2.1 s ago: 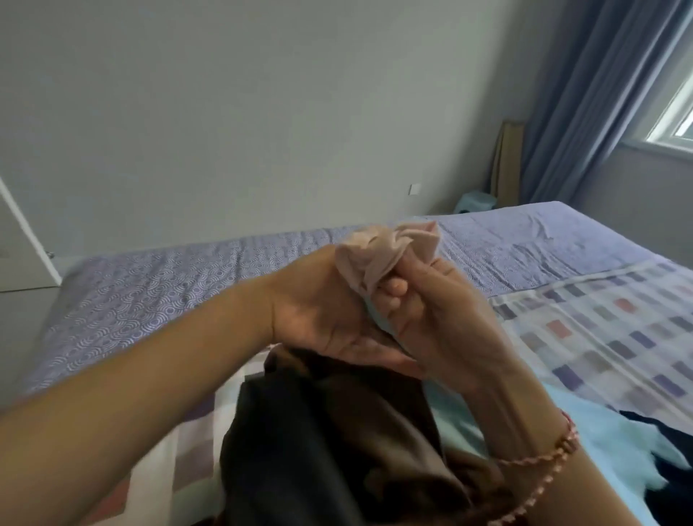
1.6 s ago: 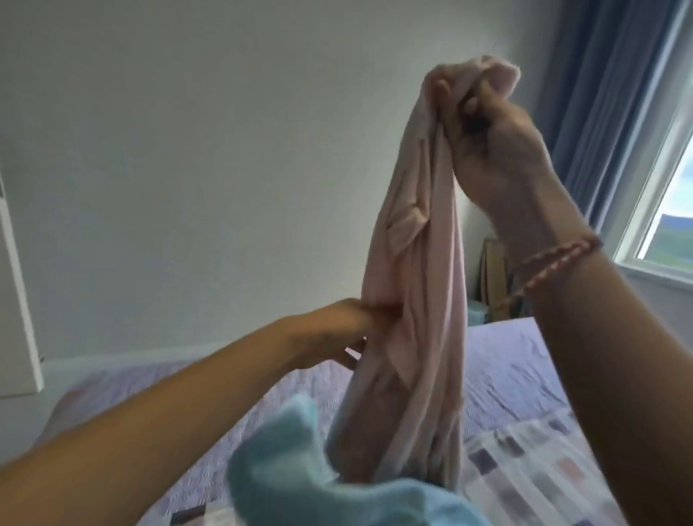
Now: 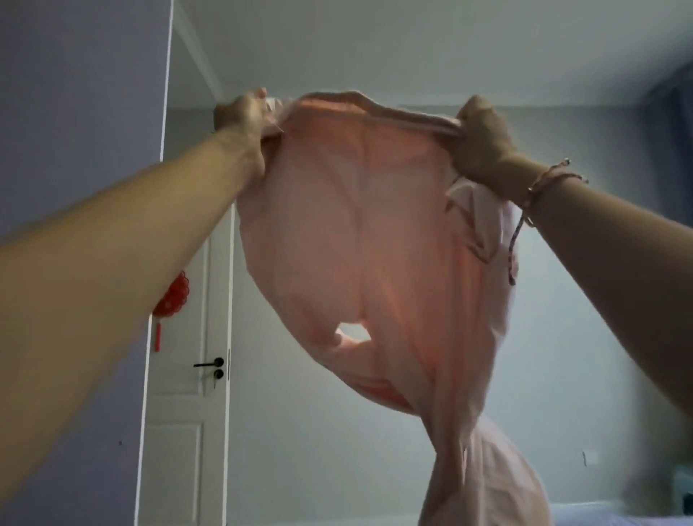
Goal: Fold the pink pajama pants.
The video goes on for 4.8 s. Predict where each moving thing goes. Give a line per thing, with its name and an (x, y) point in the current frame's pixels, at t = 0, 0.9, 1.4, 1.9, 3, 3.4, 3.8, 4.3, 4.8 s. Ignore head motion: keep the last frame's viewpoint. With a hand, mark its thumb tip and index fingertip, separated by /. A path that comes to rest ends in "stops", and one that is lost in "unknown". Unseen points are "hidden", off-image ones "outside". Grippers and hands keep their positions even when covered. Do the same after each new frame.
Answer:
pink pajama pants: (390, 271) (379, 382) (361, 342) (343, 380) (366, 447) (358, 338) outside outside outside
left hand: (274, 129)/(285, 124) (300, 282)/(318, 279) (316, 203)/(316, 217) (362, 283)/(362, 291) (326, 364)/(322, 380) (322, 248)/(328, 248) outside outside outside
right hand: (441, 134)/(452, 130) (439, 264)/(459, 283) (378, 226)/(378, 236) (337, 290)/(317, 291) (401, 322)/(400, 314) (396, 204)/(397, 207) outside outside outside

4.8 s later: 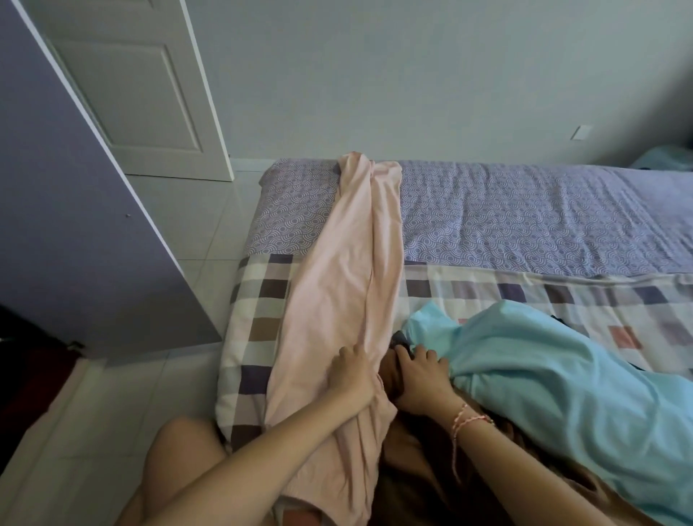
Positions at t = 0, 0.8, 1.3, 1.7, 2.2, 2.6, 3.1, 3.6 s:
pink pajama pants: (336, 320) (343, 324) (347, 326) (345, 324) (339, 329) (341, 337) (308, 356) (285, 337)
light turquoise T-shirt: (563, 390) (622, 376) stops
brown garment: (449, 472) (514, 391) stops
dark gray garment: (401, 345) (416, 335) stops
left hand: (370, 363)/(360, 345) (381, 423)/(366, 394) (368, 405)/(369, 406) (307, 386)/(282, 365) (291, 399)/(278, 413) (275, 426)/(276, 427) (234, 474)/(227, 462) (188, 449)/(177, 441)
right hand: (393, 395)/(401, 348) (405, 309)/(405, 309) (382, 348)/(378, 347) (370, 350)/(379, 346) (370, 375)/(389, 382) (369, 410)/(385, 414) (334, 412)/(334, 414) (287, 371)/(293, 381)

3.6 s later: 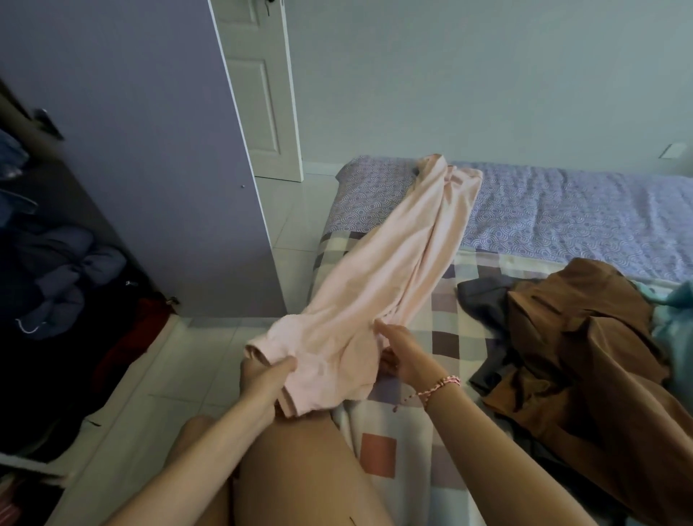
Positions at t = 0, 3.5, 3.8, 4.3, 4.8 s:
pink pajama pants: (374, 287) hidden (418, 281) (426, 278) (441, 276)

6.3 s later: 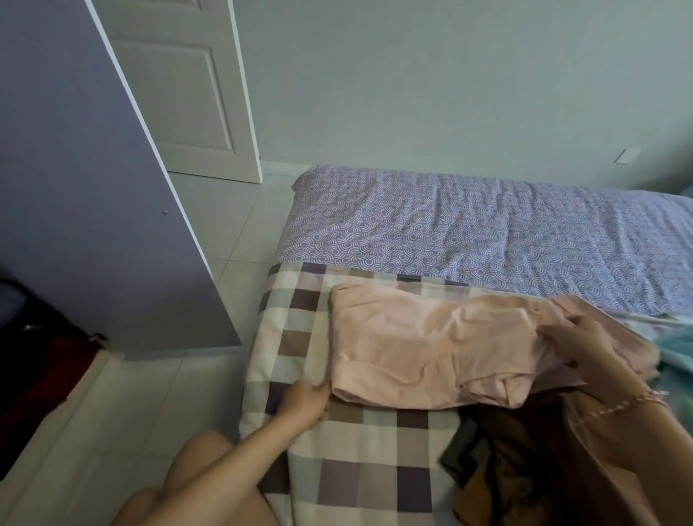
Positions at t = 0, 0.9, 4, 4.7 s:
pink pajama pants: (455, 347) (337, 368) (433, 240) (444, 280)
left hand: (332, 370)/(329, 405) (244, 263)/(262, 262) (339, 165)/(356, 169) (352, 193)/(371, 224)
right hand: (541, 330)/(550, 326) (445, 378)/(438, 370) (577, 52)/(578, 83) (568, 97)/(530, 126)

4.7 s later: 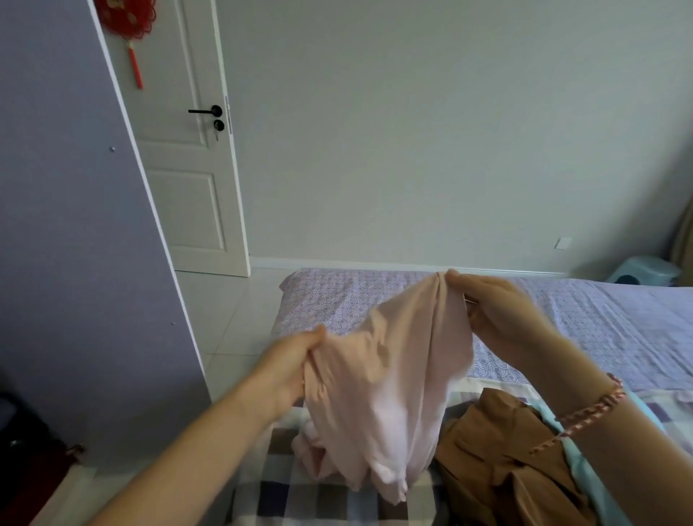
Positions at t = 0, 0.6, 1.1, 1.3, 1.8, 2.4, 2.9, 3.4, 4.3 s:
pink pajama pants: (390, 385) (357, 339) (344, 341) (344, 312) (343, 307) (349, 310) (378, 314) (349, 302) (353, 299)
left hand: (328, 326)/(341, 346) (283, 176)/(287, 200) (283, 156)/(291, 173) (253, 139)/(260, 159) (257, 133)/(261, 148) (249, 147)/(260, 166) (282, 205)/(293, 219) (267, 181)/(262, 194) (281, 179)/(272, 177)
right hand: (446, 274)/(430, 286) (461, 272)/(429, 304) (406, 281)/(367, 295) (452, 263)/(425, 255) (443, 242)/(429, 246) (454, 209)/(434, 214) (459, 212)/(453, 221) (452, 189)/(437, 212) (444, 202)/(438, 215)

